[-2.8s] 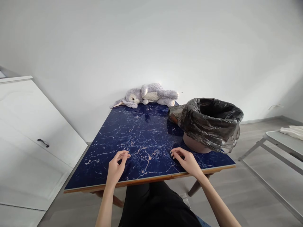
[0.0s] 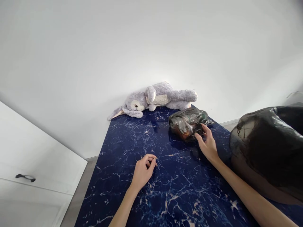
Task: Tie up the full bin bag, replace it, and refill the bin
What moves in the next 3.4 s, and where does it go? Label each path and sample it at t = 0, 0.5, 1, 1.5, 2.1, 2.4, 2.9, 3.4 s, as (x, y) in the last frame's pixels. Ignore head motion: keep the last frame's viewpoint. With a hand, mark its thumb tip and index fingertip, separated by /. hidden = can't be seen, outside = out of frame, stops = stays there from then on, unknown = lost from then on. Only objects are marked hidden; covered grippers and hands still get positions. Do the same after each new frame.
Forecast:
small black plastic bag: (188, 123) (173, 127) (168, 131) (169, 131) (172, 135) (172, 135) (166, 136) (167, 137)
left hand: (156, 159)/(157, 160) (156, 160)/(157, 161) (156, 162)/(158, 162) (166, 159)/(169, 156) (164, 160)/(172, 151) (161, 155)/(165, 148) (144, 145)/(142, 142) (156, 154)/(153, 146)
right hand: (196, 133)/(200, 124) (189, 142)/(189, 135) (178, 153)/(174, 146) (176, 153)/(174, 149) (175, 159)/(173, 157) (176, 158)/(174, 157) (177, 159)/(173, 161) (173, 161)/(173, 163)

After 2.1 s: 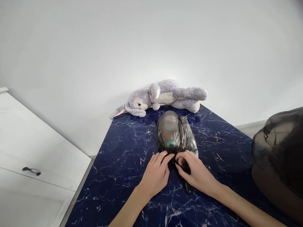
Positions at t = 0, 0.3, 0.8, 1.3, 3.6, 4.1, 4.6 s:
small black plastic bag: (177, 136) (176, 136) (169, 138) (170, 139) (151, 173) (152, 172) (153, 169)
clear bottle with teal cap: hidden hidden hidden hidden (164, 191) (162, 185) (166, 182)
left hand: (165, 165)/(175, 155) (162, 159)/(167, 151) (143, 146)/(141, 142) (156, 158)/(153, 148) unknown
right hand: (178, 165)/(176, 162) (180, 164)/(177, 163) (181, 165)/(176, 167) (176, 167)/(176, 169) (174, 147)/(176, 149) (184, 141)/(185, 147) (187, 139)/(187, 145)

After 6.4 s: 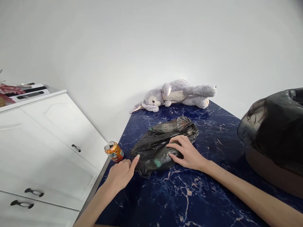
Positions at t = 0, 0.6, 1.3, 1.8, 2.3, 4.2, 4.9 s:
small black plastic bag: (162, 145) (168, 143) (168, 149) (168, 148) (165, 152) (171, 143) (171, 146)
clear bottle with teal cap: hidden hidden (171, 155) (166, 153) (111, 175) (101, 161) (101, 161)
left hand: (139, 158)/(131, 171) (143, 155)/(152, 150) (167, 171)/(165, 155) (151, 163)/(152, 159) (98, 165)/(93, 163) (164, 147)/(165, 140) (159, 141)/(157, 137)
right hand: (171, 154)/(166, 147) (179, 141)/(176, 138) (187, 134)/(188, 129) (193, 133)/(196, 131) (193, 134)/(196, 131) (184, 155)/(187, 159) (194, 129)/(196, 127)

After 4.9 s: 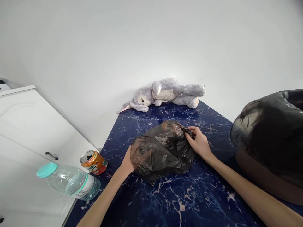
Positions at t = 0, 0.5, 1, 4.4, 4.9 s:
small black plastic bag: (162, 151) (167, 159) (165, 166) (177, 170) (176, 173)
clear bottle with teal cap: hidden (151, 156) (146, 167) (65, 206) (65, 206)
left hand: (148, 149)/(146, 143) (135, 162)/(131, 158) (131, 182)/(128, 170) unknown
right hand: (186, 133)/(188, 130) (199, 128)/(202, 127) (199, 129)/(203, 127) (173, 156)/(180, 162) (192, 128)/(192, 124)

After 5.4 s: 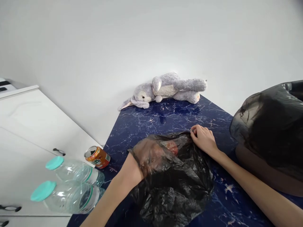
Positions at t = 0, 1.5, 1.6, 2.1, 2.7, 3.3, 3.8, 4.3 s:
small black plastic bag: (174, 176) (177, 176) (177, 176) (179, 175) (167, 181) (170, 179) (171, 174) (170, 166)
orange soda can: (165, 150) (112, 167) (113, 167) (108, 162) stops
left hand: (157, 161)/(158, 147) (104, 164)/(115, 157) (106, 166)/(118, 152) (148, 163)/(156, 158) (127, 204)/(142, 201) (170, 184)/(163, 172) (170, 167)/(164, 147) (157, 196)/(163, 171)
right hand: (193, 132)/(192, 131) (191, 130)/(189, 128) (190, 131)/(188, 129) (202, 136)/(201, 130) (201, 190)/(190, 175) (183, 170)/(177, 155) (182, 157)/(178, 143) unknown

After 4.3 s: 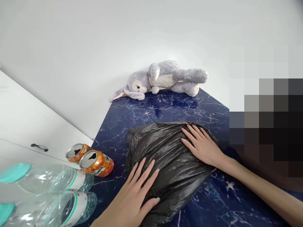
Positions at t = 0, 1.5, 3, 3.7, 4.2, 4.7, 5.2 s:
small black plastic bag: (169, 165) (160, 167) (170, 162) (170, 163) (175, 202) (216, 194) (212, 160)
left hand: (155, 199)/(162, 172) (178, 214)/(189, 198) (148, 162)/(149, 147) (117, 206)/(128, 201) (136, 213)/(111, 181) (184, 209)/(187, 210) (191, 133)/(188, 131)

